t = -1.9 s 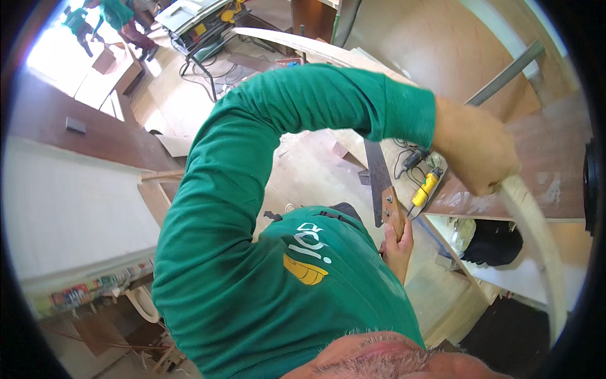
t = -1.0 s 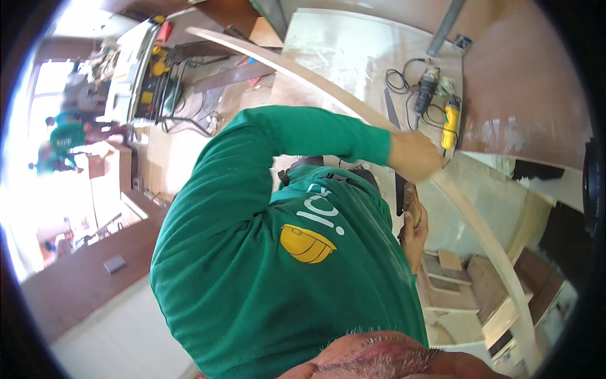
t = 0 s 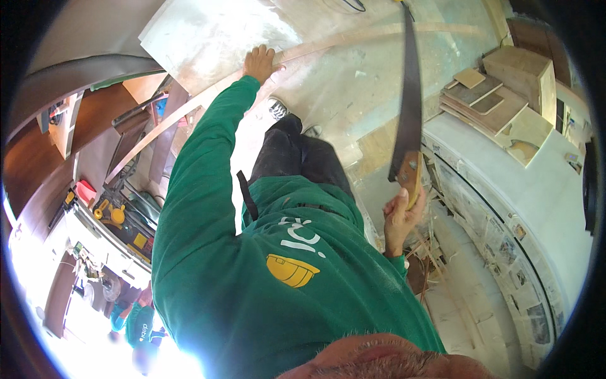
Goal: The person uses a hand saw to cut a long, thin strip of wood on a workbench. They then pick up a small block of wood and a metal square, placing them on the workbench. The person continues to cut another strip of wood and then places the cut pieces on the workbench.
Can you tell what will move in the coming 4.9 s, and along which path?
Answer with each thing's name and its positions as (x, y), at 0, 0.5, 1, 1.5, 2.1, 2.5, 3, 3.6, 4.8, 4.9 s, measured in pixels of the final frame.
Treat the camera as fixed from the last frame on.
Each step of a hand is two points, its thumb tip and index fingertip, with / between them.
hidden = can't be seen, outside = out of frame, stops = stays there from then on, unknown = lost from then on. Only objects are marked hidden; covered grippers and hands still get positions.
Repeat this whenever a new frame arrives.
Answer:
hand saw with wooden handle: (410, 118) (326, 101) (300, 91) (305, 115) (296, 92) (298, 90) (304, 112) (294, 87) (292, 79) (301, 104)
long thin wood strip: (237, 78) (222, 83) (212, 94) (206, 100) (197, 104) (206, 96) (208, 96) (207, 96) (200, 100) (201, 100)
left hand: (285, 68)/(270, 52) (278, 65)/(272, 49) (278, 63)/(275, 52) (275, 59)/(277, 52) (275, 63)/(271, 49) stops
right hand: (404, 190)/(411, 180) (335, 148)/(346, 133) (308, 120)/(314, 113) (312, 146)/(318, 136) (300, 113)/(306, 106) (302, 112)/(309, 104) (314, 147)/(320, 138) (302, 120)/(308, 113) (298, 110)/(305, 102) (308, 132)/(314, 123)

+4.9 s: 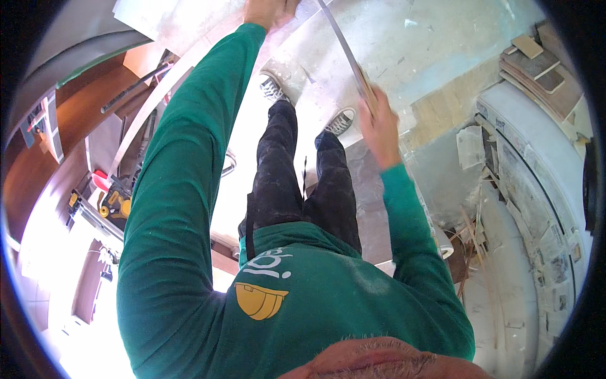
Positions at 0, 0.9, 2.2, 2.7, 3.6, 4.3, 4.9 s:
hand saw with wooden handle: (347, 49) (330, 12) (340, 29) (333, 16) (327, 17) (322, 0) (342, 40)
long thin wood strip: (191, 56) (194, 53) (187, 59) (191, 57) (202, 45) (203, 43) (197, 50)
right hand: (360, 93)/(367, 80) (342, 54)/(351, 42) (355, 77)/(364, 65) (352, 70)/(360, 61) (361, 104)/(366, 89) (352, 79)/(361, 67) (373, 110)/(380, 96)

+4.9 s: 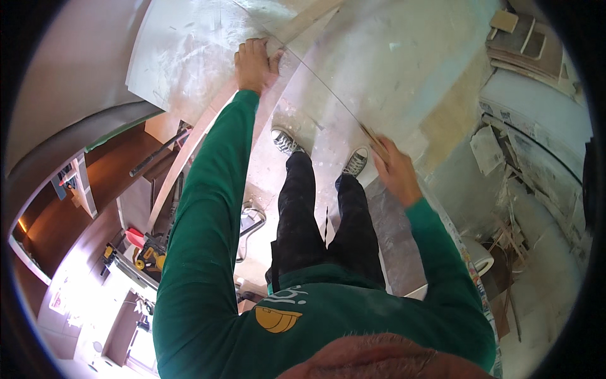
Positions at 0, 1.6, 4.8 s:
hand saw with wooden handle: (327, 87) (338, 102) (235, 217)
long thin wood strip: (206, 118) (191, 119) (378, 355)
left hand: (282, 49)/(266, 38) (268, 42)/(251, 30) outside
right hand: (369, 145)/(373, 130) (380, 182)/(387, 167) (264, 193)/(270, 177)

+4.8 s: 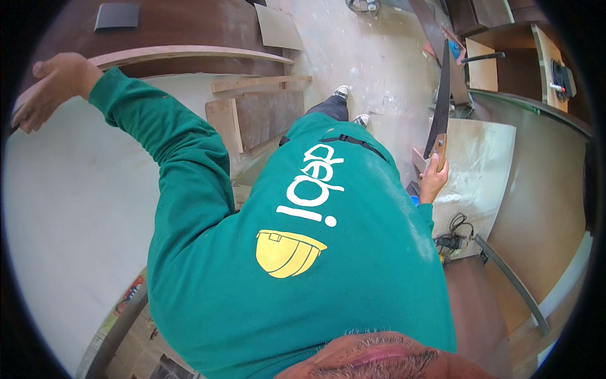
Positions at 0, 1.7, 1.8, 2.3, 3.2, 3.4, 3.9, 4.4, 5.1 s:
hand saw with wooden handle: (440, 114) (405, 155) (400, 154) (372, 176) (354, 215) (358, 214) (396, 152) (421, 64) outside
long thin wood strip: (156, 53) (189, 23) (195, 19) stops
shorter plywood strip offcut: (401, 202) (401, 202) (401, 202) (401, 202) (378, 182) (391, 160) (394, 29) outside outside
right hand: (437, 154)/(434, 155) (390, 188)/(392, 189) (384, 191)/(388, 192) (354, 207)/(356, 209) (351, 236)/(350, 237) (350, 240)/(350, 240) (387, 194)/(392, 192) (421, 103)/(426, 103) outside

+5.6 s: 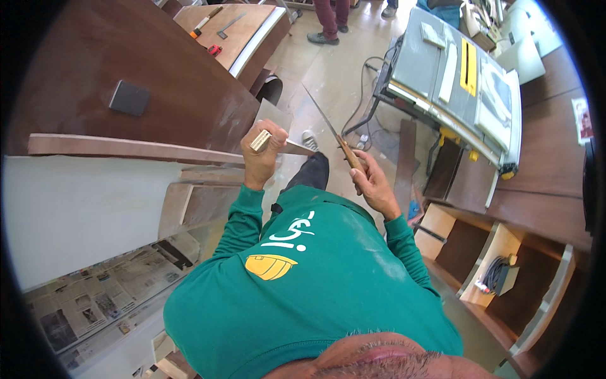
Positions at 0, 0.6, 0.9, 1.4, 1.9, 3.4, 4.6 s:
hand saw with wooden handle: (333, 131) (260, 29) (231, 24) (211, 13) (221, 26) stops
shorter plywood strip offcut: (276, 144) (222, 47) (220, 54) (221, 18) (252, 15) hidden outside
chisel: (212, 14) (212, 14) (212, 14) (212, 14) (212, 14) (269, 4) outside
small pale block: (202, 24) (202, 24) (202, 24) (202, 24) (202, 24) (209, 39) (204, 12)
left hand: (284, 132)/(281, 139) (264, 67)/(260, 75) (256, 64)/(252, 72) (251, 36)/(248, 43) (277, 32)/(271, 34) (204, 38)/(205, 49) outside
right hand: (352, 172)/(353, 154) (296, 71)/(293, 51) (270, 55)/(259, 40) (241, 35)/(231, 29) (228, 30)/(224, 27) (275, 2)/(275, 6) outside

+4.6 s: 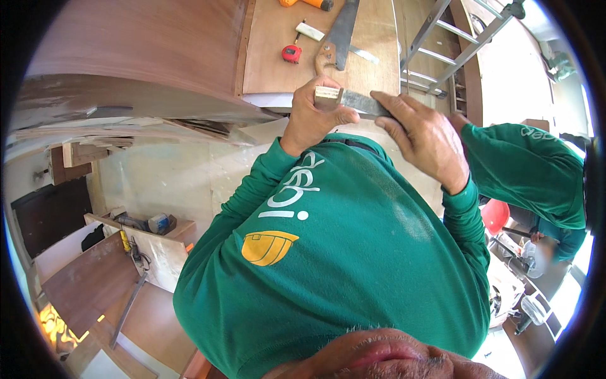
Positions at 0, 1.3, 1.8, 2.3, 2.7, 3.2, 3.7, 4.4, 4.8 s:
shorter plywood strip offcut: (328, 96) (328, 116) (329, 116) (328, 119) (332, 116) (336, 107) (335, 109) (335, 117) (336, 120)
chisel: (369, 105) (358, 125) (351, 115) (356, 125) (358, 125) (352, 106) (352, 104) (361, 128) (361, 131)
left hand: (361, 117)/(343, 97) (355, 142)/(338, 121) (356, 137)/(340, 123) (351, 140)/(336, 128) (355, 138)/(341, 123) (357, 119)/(346, 119) (361, 123)/(350, 115) (358, 148)/(345, 120) (358, 149)/(344, 124)
right hand: (384, 122)/(379, 97) (372, 142)/(369, 118) (364, 136)/(363, 113) (368, 142)/(365, 119) (370, 139)/(367, 117) (364, 125)/(365, 104) (363, 121)/(364, 102) (371, 144)/(372, 119) (373, 150)/(374, 127)

